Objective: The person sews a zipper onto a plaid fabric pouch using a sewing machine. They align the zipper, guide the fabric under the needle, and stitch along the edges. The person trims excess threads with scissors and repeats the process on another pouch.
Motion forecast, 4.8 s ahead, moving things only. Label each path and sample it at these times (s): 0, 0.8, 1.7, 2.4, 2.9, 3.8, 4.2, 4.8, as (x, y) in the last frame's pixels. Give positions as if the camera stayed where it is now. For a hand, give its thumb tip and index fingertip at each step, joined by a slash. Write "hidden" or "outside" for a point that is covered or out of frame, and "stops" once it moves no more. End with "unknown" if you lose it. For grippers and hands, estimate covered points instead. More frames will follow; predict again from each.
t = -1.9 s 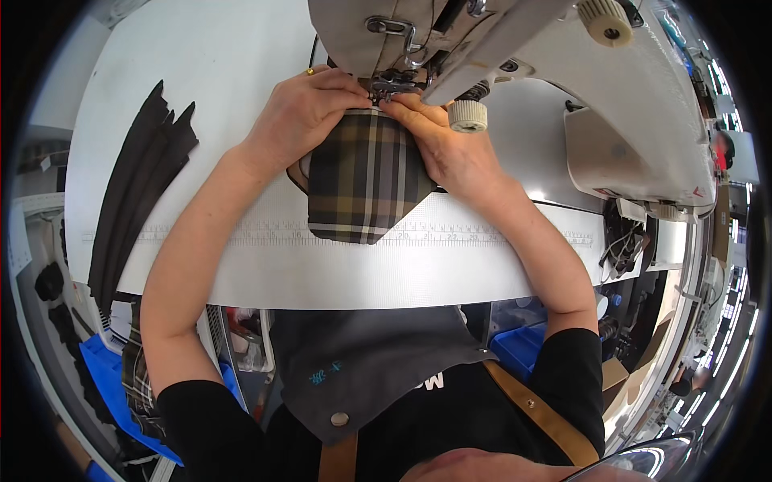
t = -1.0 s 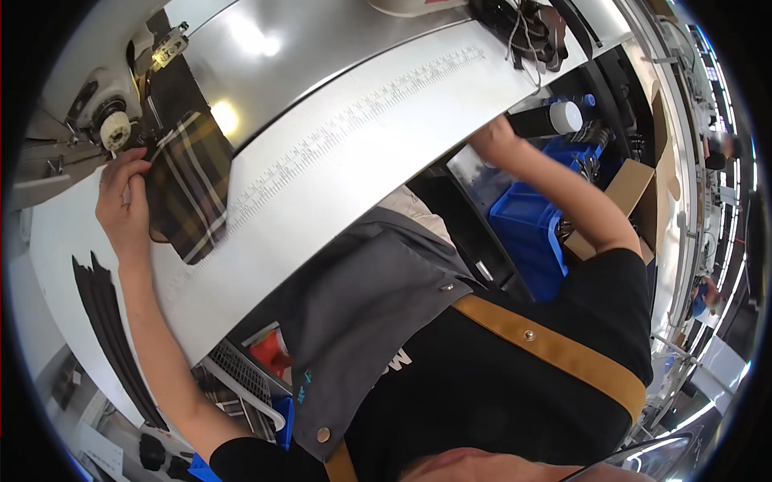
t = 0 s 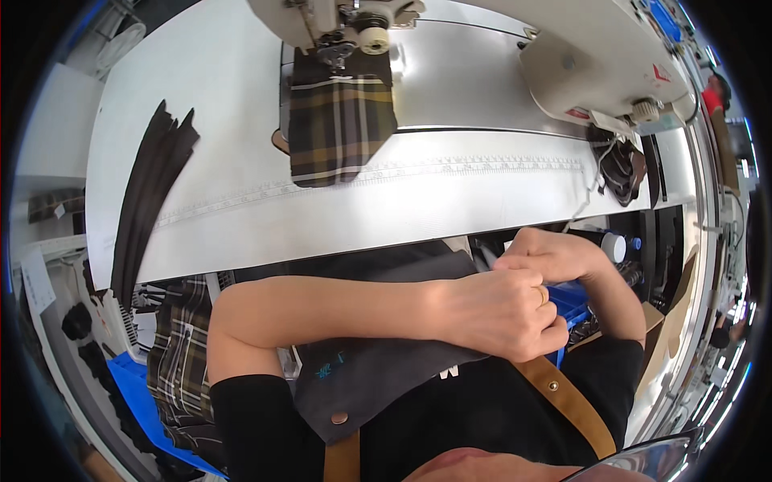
plaid pouch panel with dark lining and zipper: (341, 114) (339, 96) (269, 152) (272, 165) (274, 168) hidden hidden hidden
metal thread snips on a cord: (517, 181) (468, 42) (462, 68) (335, 120) (429, 99) (494, 76) (499, 74) (497, 83)
plaid pouch panel with slit: hidden hidden hidden hidden hidden hidden (200, 299) (217, 221)
left hand: (529, 327)/(541, 317) (306, 109)/(309, 63) (274, 238)/(292, 222) (286, 250)/(297, 232) (213, 132)/(236, 137) (177, 352)/(167, 342) (185, 311)/(182, 308) (157, 189)/(167, 146)
right hand: (493, 264)/(525, 281) (461, 46)/(454, 42) (452, 78)/(464, 62) (363, 125)/(363, 106) (351, 225)/(311, 190) (519, 90)/(509, 73) (527, 89)/(521, 73) (251, 239)/(236, 191)

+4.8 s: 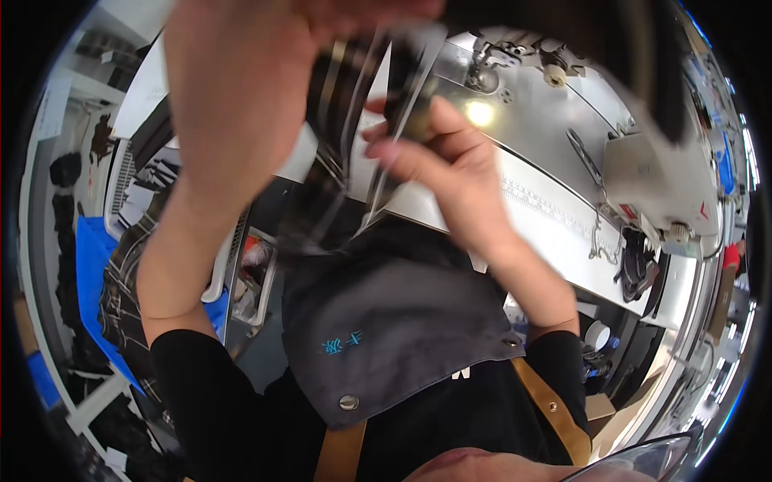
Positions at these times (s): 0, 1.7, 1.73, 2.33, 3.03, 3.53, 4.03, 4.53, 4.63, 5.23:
plaid pouch panel with slit: (362, 120) (425, 132) (426, 132) (434, 133) (447, 147) (453, 145) (450, 148) (456, 148) (453, 158) (432, 145)
left hand: (361, 45)/(389, 22) (441, 86)/(442, 74) (442, 85)/(444, 73) (450, 91)/(457, 76) (449, 111)/(456, 86) (452, 122)/(465, 92) (453, 123)/(466, 94) (449, 125)/(465, 97) (441, 122)/(459, 95) (426, 99)/(442, 83)
right hand: (373, 159)/(366, 111) (480, 116)/(468, 90) (480, 115)/(469, 89) (479, 122)/(479, 101) (494, 99)/(499, 98) (515, 102)/(516, 95) (491, 96)/(493, 87) (516, 101)/(520, 102) (512, 99)/(516, 100) (624, 278)/(636, 271)

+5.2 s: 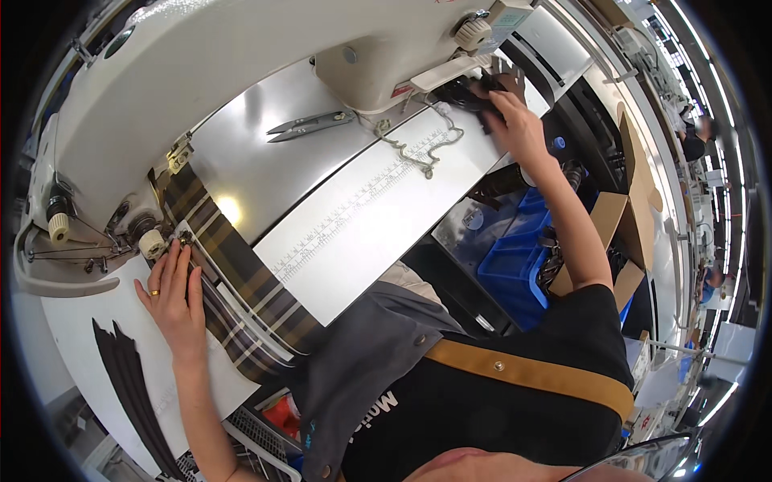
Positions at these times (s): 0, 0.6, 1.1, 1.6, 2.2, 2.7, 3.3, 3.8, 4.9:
plaid pouch panel with slit: (235, 283) (228, 279) (233, 280) (221, 289) (221, 289) (221, 289) (221, 289) (221, 289) (234, 301)
dark zipper with metal teeth: hidden hidden (487, 111) (347, 231) (343, 227) (255, 322) (300, 344) (249, 285) (246, 286)
left hand: (193, 272)/(183, 249) (188, 273)/(181, 250) (187, 271)/(181, 249) (291, 299)/(289, 270) (348, 399)/(327, 357) (327, 372)/(325, 346) (302, 358)/(315, 326) (206, 304)/(206, 289) (195, 266)/(191, 246)
right hand: (490, 113)/(491, 93) (505, 95)/(503, 79) (481, 90)/(483, 100) (342, 246)/(323, 232) (265, 186)/(256, 202) (274, 348)/(263, 336) (294, 271)/(268, 263) (228, 244)/(206, 246) (223, 243)/(205, 241)

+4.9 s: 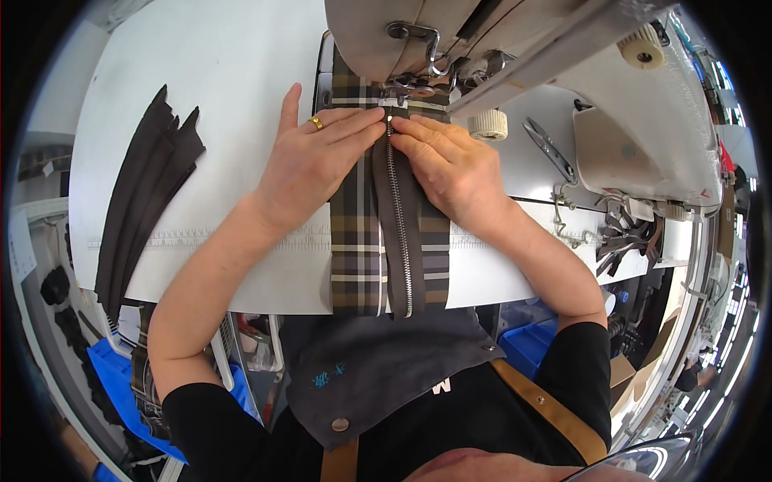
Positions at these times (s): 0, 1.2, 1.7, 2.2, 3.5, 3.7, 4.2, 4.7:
plaid pouch panel with slit: (368, 211) (381, 183) (380, 192) (379, 201) (424, 227) (424, 226) (425, 225) (423, 219)
dark zipper with metal teeth: (398, 211) (413, 199) (409, 204) (404, 210) (397, 213) stops
dark lining fabric strip: hidden (128, 184) (140, 170) (165, 322) (340, 228) stops
left hand: (358, 145)/(377, 125) (151, 163)/(142, 153) (149, 135)/(144, 136) (141, 296)/(152, 268) (346, 144)/(375, 123) (350, 143)/(377, 123) (352, 155)/(384, 128) unknown
right hand: (412, 156)/(402, 138) (432, 146)/(408, 126) unknown

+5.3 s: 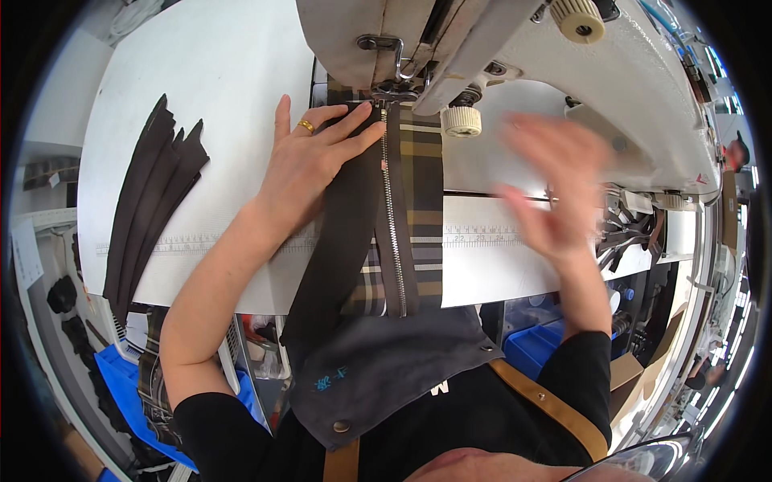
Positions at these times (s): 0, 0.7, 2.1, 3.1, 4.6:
right hand: (511, 170)/(538, 116) (727, 181)/(724, 168) (433, 168)/(434, 138) (393, 151)/(403, 131) (438, 134)/(426, 107)

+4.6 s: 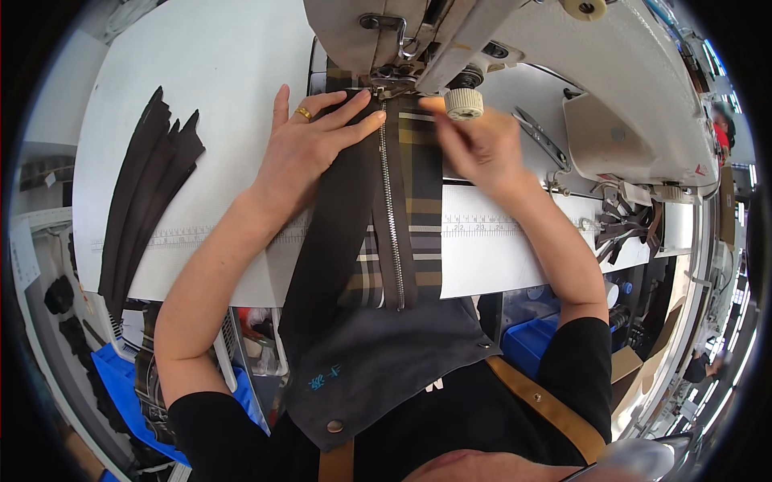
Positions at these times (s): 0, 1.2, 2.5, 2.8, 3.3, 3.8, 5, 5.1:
plaid pouch panel with slit: (414, 193) (415, 191) (418, 204) (419, 211) (423, 204) (426, 196) (426, 206) (424, 209)
dark zipper with metal teeth: (390, 202) (390, 201) (392, 210) (395, 219) (404, 214) (404, 215) (398, 222) (396, 227)
dark lining fabric strip: (337, 219) (339, 219) (339, 218) (340, 223) (341, 230) (358, 232) (355, 235) (356, 238)
left hand: (340, 151)/(379, 116) (356, 159)/(378, 121) (326, 281)/(359, 259) (323, 277)/(359, 256) (325, 283)/(354, 262) (356, 295)/(373, 273) (353, 310)/(372, 281) (354, 310)/(373, 281)
right hand: (430, 123)/(418, 96) (466, 90)/(471, 92) (421, 301)/(401, 286) (421, 299)/(408, 281) (419, 303)/(389, 287) (421, 311)/(388, 291) (421, 318)/(405, 304) (417, 319)/(403, 307)

